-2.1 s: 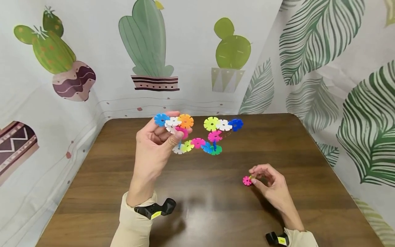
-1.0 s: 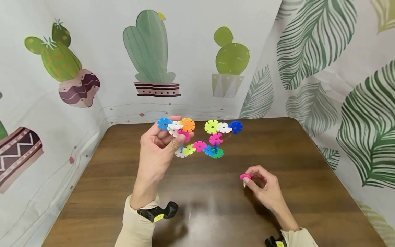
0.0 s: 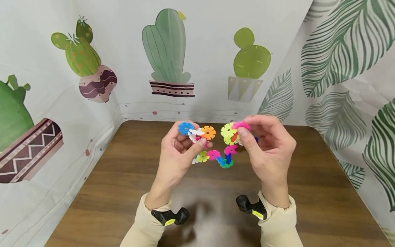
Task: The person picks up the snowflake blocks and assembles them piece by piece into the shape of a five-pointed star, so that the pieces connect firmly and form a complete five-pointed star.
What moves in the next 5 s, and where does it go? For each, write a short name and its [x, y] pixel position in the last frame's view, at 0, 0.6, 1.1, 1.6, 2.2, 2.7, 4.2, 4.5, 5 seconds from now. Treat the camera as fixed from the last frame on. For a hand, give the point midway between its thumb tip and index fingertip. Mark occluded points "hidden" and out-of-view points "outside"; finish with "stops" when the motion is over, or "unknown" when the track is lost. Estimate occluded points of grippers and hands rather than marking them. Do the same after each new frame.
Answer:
large multicolored snowflake block star assembly: [216, 145] [218, 148] [218, 148] [220, 149] [220, 151] [221, 151] [216, 142] [221, 141] [219, 150]
small pink, yellow and red snowflake block piece: [236, 130] [232, 133] [230, 134] [231, 137] [232, 138] [234, 137] [221, 120] [227, 126] [211, 142]
left hand: [203, 136] [208, 139] [206, 140] [208, 142] [210, 143] [212, 145] [205, 136] [203, 132] [219, 143]
right hand: [243, 125] [239, 128] [237, 132] [238, 135] [238, 136] [239, 134] [241, 124] [244, 125] [231, 142]

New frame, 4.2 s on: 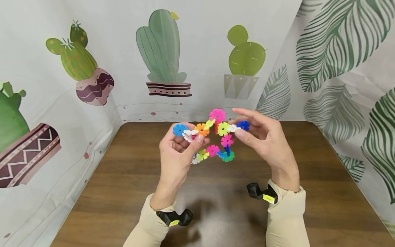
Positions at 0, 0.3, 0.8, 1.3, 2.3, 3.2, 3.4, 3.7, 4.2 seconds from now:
large multicolored snowflake block star assembly: [212, 140] [216, 139] [214, 148] [212, 150] [210, 157] stops
small pink, yellow and red snowflake block piece: [216, 119] [222, 124] [207, 140] [186, 140] [187, 139] stops
left hand: [200, 134] [199, 131] [214, 142] [190, 144] [194, 138] [193, 137] stops
right hand: [236, 121] [239, 122] [226, 140] [229, 139] [222, 146] [215, 146] [214, 146] [212, 144] [210, 143]

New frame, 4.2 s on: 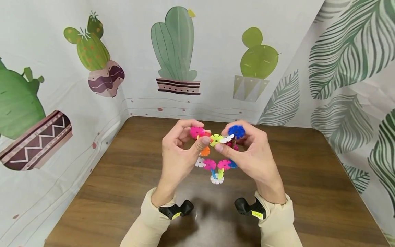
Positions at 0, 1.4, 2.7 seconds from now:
large multicolored snowflake block star assembly: [218, 154] [217, 147] [220, 182]
small pink, yellow and red snowflake block piece: [199, 133] [214, 120] [220, 165]
left hand: [206, 132] [194, 136] [206, 169]
right hand: [221, 142] [248, 133] [243, 172]

